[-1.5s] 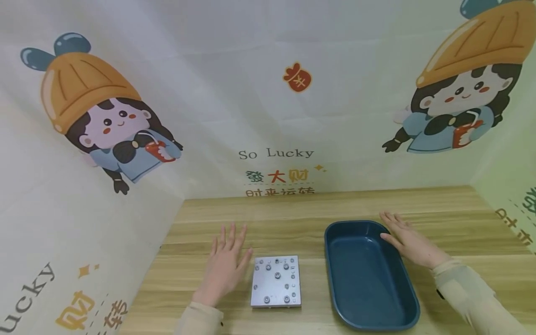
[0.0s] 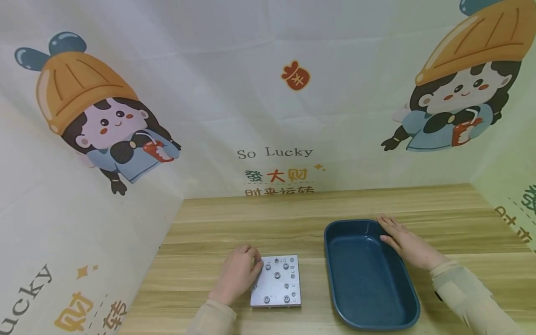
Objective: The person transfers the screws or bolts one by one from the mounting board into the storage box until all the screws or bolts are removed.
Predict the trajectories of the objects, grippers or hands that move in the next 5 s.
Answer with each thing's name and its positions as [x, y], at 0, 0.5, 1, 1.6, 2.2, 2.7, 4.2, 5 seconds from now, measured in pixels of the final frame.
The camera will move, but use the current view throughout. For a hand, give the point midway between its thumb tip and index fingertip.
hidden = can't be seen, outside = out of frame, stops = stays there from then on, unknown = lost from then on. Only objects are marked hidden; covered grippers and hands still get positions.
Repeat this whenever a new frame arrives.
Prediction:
long silver screw: [260, 262] [260, 261] [260, 259] [278, 244] [328, 243] hidden [347, 283] [347, 283]
left hand: [256, 255] [256, 254] [255, 252] [273, 233] [318, 231] [343, 258] [280, 239] [271, 254]

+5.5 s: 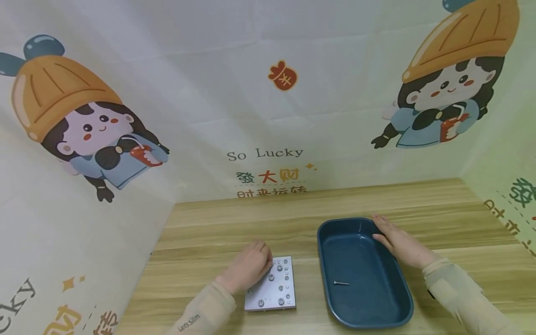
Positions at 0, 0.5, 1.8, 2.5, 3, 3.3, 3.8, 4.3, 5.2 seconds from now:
short silver screw: [271, 262] [277, 257] hidden [350, 274] stops
left hand: [265, 255] [270, 246] [338, 248] [329, 247] [298, 231] [282, 237] [277, 251] stops

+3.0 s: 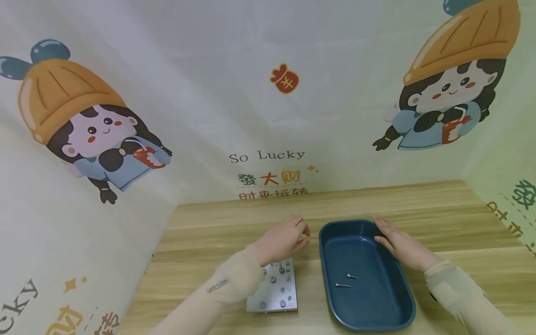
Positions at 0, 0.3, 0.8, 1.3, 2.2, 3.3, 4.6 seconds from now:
long silver screw: [287, 262] [287, 262] [286, 261] [287, 261] [287, 261] [316, 251] [349, 278]
left hand: [300, 232] [284, 238] [279, 253] [280, 255] [279, 252] [307, 242] [340, 259]

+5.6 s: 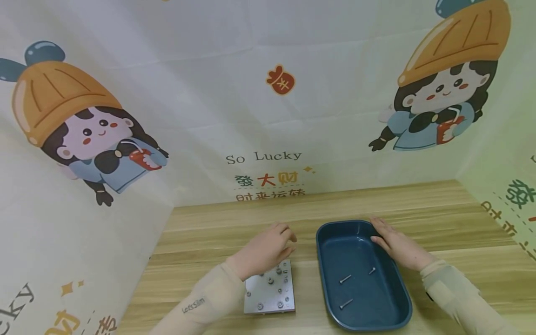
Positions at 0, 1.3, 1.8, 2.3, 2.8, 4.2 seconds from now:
short silver screw: hidden [249, 272] [249, 271] [250, 269] [267, 257] hidden
left hand: [287, 239] [244, 265] [245, 266] [245, 260] [263, 250] [342, 256]

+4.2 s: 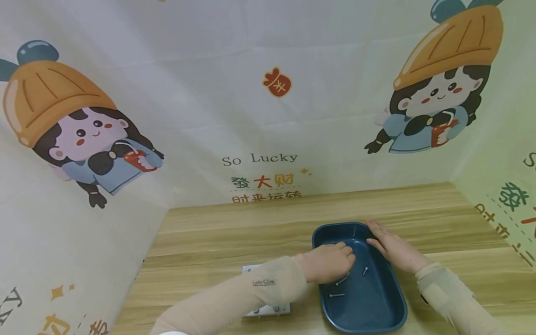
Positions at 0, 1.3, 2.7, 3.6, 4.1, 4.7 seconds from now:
thick silver bolt: [266, 283] [266, 283] [266, 281] [266, 276] [276, 258] [315, 248]
left hand: [338, 258] [284, 239] [261, 274] [260, 269] [271, 251] [306, 238]

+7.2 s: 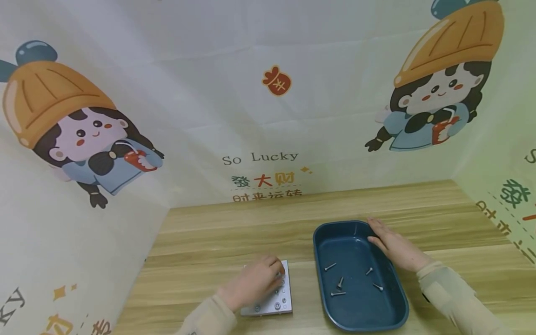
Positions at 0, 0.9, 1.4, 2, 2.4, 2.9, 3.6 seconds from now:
medium silver screw: [277, 288] [281, 283] [283, 268] [308, 241] [329, 235] [343, 243] [338, 276]
left hand: [275, 268] [276, 271] [278, 258] [302, 233] [319, 226] [332, 234] [325, 241]

